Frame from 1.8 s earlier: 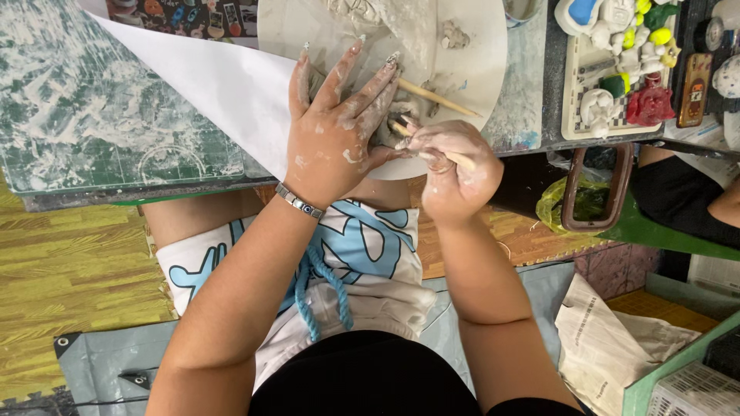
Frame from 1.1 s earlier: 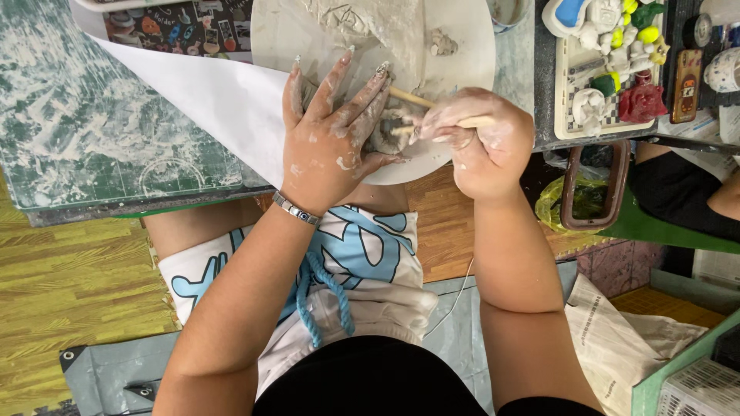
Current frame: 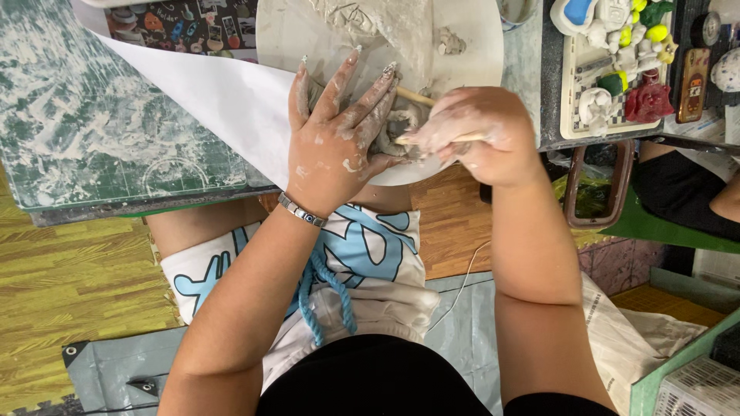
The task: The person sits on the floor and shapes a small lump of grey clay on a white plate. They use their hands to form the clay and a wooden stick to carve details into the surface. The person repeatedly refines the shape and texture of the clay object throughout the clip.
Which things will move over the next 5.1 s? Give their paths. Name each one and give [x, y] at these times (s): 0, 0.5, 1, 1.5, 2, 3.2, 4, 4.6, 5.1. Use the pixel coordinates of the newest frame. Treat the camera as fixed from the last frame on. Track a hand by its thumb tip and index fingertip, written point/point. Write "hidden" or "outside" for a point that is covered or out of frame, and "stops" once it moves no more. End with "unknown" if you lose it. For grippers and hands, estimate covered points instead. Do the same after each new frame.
flat wooden sculpting tool: [444, 139] [445, 137] [427, 146] [459, 136] [437, 155] [439, 161] [445, 143] [438, 152] [430, 158]
right hand: [446, 137]/[435, 150] [449, 131]/[435, 139] [432, 147]/[437, 145] [469, 127]/[471, 130] [441, 154]/[440, 155] [423, 159]/[419, 167] [448, 135]/[440, 140] [435, 139]/[437, 143] [422, 151]/[428, 150]

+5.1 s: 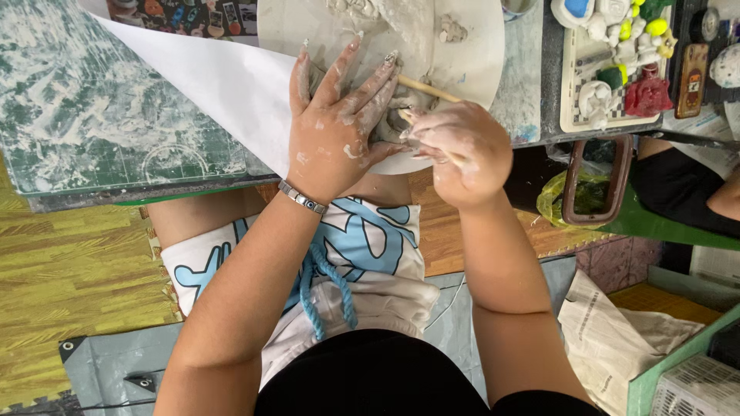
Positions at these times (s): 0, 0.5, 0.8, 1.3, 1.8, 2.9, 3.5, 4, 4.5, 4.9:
flat wooden sculpting tool: [435, 139] [463, 118] [471, 111] [514, 113] [498, 110] [449, 92] stops
hollow grey clay sculpture: [392, 119] [394, 116] [397, 114] [399, 119] [396, 117] [383, 103] [351, 130] [337, 131] [337, 125] [341, 123]
small grey clay scrap: [451, 30] [451, 30] [451, 30] [451, 30] [451, 30] [451, 30] [451, 30] [469, 26] [489, 22] [456, 79]
left hand: [400, 152]/[396, 77] [401, 151]/[395, 77] [403, 152]/[396, 79] [404, 150]/[399, 89] [409, 149]/[396, 96] [355, 122]/[369, 82] [334, 150]/[332, 108] [306, 153]/[320, 155] [305, 140]/[321, 152] [307, 139]/[325, 143]
right hand: [425, 138]/[431, 138] [477, 99]/[483, 103] [498, 86]/[500, 91] [547, 110]/[547, 107] [495, 115]/[495, 107] [383, 152]/[405, 153] [456, 95]/[481, 49] [430, 41]/outside [475, 38]/[481, 36] [443, 80]/[449, 105]

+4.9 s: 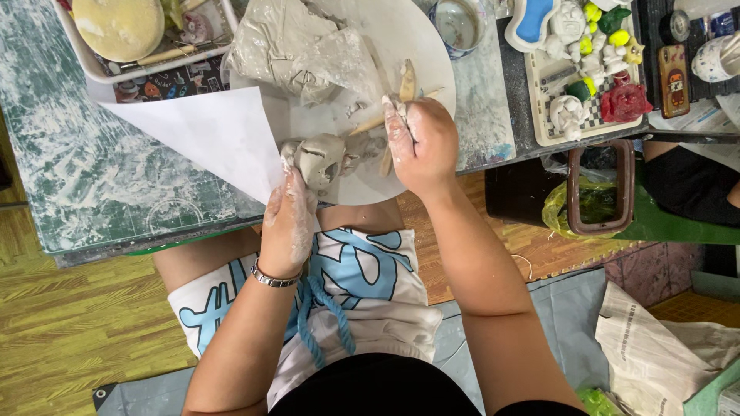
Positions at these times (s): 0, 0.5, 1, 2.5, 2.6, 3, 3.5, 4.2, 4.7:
hollow grey clay sculpture: [319, 161] [320, 155] [321, 156] [358, 187] [361, 185] [363, 188] [341, 155] [336, 156] [340, 160]
small grey clay scrap: [400, 107] [393, 102] hidden hidden hidden hidden hidden [347, 170] [353, 171]
left hand: [290, 178]/[308, 180] [290, 171]/[310, 174] [293, 169]/[311, 173] [332, 201]/[345, 192] [335, 201]/[347, 191] [339, 207]/[337, 196] [311, 167]/[330, 183] [306, 163]/[335, 147] [352, 178]/[355, 158]
right hand: [390, 110]/[402, 130] [395, 112]/[398, 111] [389, 119]/[413, 115] unknown

